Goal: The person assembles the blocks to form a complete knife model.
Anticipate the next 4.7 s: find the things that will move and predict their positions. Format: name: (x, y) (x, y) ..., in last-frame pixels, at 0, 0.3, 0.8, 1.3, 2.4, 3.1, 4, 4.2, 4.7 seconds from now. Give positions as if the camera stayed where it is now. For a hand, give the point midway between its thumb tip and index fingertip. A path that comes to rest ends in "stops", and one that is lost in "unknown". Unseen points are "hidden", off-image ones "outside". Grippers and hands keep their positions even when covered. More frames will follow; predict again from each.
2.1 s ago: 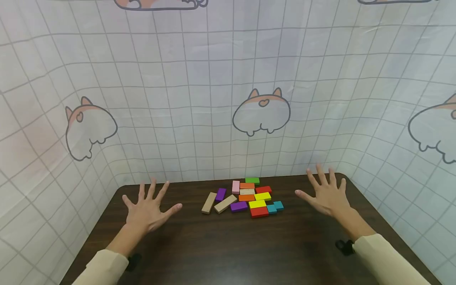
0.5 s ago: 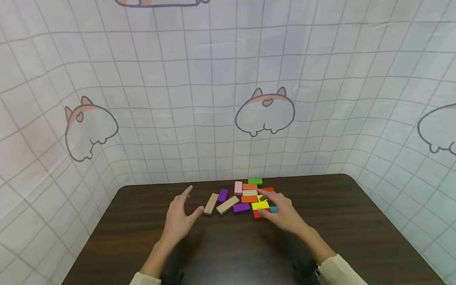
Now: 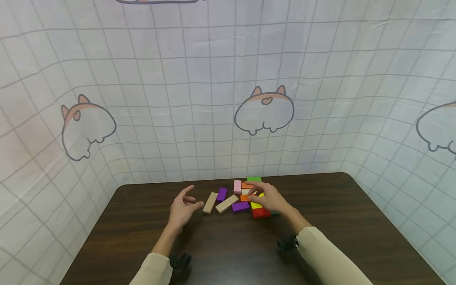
long plain wooden block: (210, 203) (210, 203) (210, 203) (211, 202) (205, 204) (201, 211) (201, 226) stops
long plain wooden block: (227, 203) (227, 203) (227, 203) (226, 203) (225, 204) (230, 201) (241, 225) stops
left hand: (199, 192) (205, 197) (209, 201) (210, 203) (201, 207) (193, 210) (193, 224) stops
right hand: (245, 189) (240, 187) (236, 190) (233, 194) (231, 197) (238, 197) (251, 221) stops

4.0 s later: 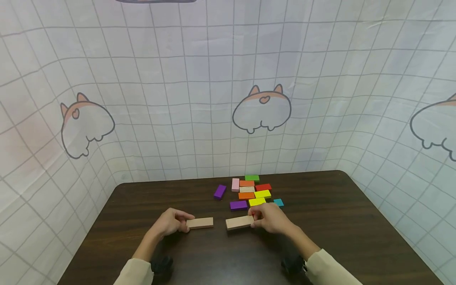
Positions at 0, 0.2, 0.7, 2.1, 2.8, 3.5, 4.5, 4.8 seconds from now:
long plain wooden block: (199, 223) (200, 223) (200, 223) (203, 226) (205, 234) (199, 234) stops
long plain wooden block: (239, 222) (240, 225) (239, 223) (231, 224) (233, 230) (227, 230) stops
left hand: (192, 222) (192, 222) (193, 221) (196, 224) (197, 232) (190, 230) stops
right hand: (249, 218) (250, 221) (248, 220) (241, 220) (243, 227) (239, 226) stops

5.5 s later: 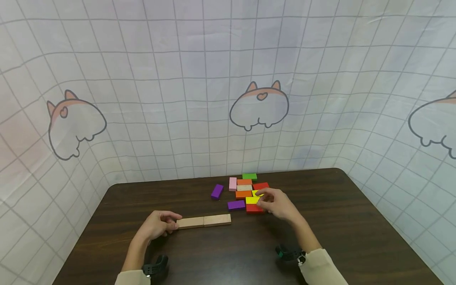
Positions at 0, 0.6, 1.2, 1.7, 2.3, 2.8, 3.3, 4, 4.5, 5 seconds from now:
red block: (254, 208) (254, 209) (254, 212) (251, 216) (247, 218) (242, 217) stops
right hand: (255, 198) (258, 206) (257, 211) (255, 213) (251, 214) (245, 214) stops

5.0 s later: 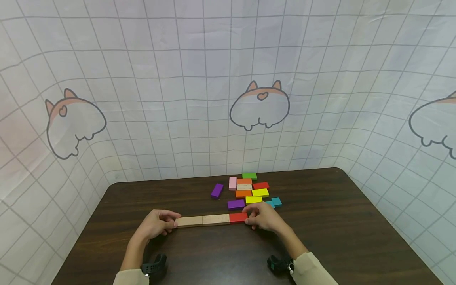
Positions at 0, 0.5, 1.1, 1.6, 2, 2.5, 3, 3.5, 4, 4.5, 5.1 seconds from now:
yellow block: (260, 192) (260, 192) (260, 192) (260, 192) (260, 192) (260, 193) (262, 190) (270, 192) (279, 215) (277, 218) (268, 218)
right hand: (242, 215) (243, 214) (266, 193) (268, 189) (265, 189) (264, 190) (265, 186) (273, 190) (282, 211) (280, 215) (271, 213)

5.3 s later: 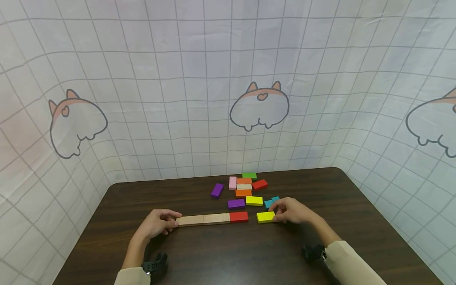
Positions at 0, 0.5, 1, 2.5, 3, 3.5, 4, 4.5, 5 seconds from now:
yellow block: (266, 217) (261, 215) (257, 215) stops
red block: (260, 184) (260, 184) (260, 184) (260, 184) (260, 184) (260, 184) (260, 184) (261, 185) (281, 196)
right hand: (269, 212) (264, 211) (260, 211) (260, 210) (262, 204) (266, 182) (263, 180) (265, 183) (284, 194)

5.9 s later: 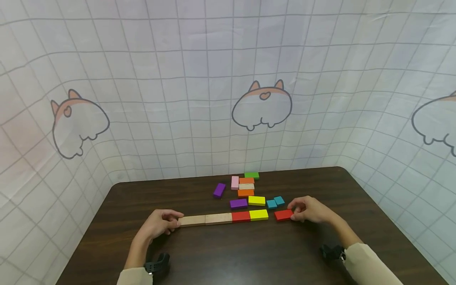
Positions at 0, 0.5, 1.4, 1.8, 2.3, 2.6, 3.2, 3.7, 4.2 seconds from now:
right hand: (286, 210) (280, 209) (279, 209) (279, 210) (278, 198) (270, 193) (259, 199) (257, 196) (256, 201)

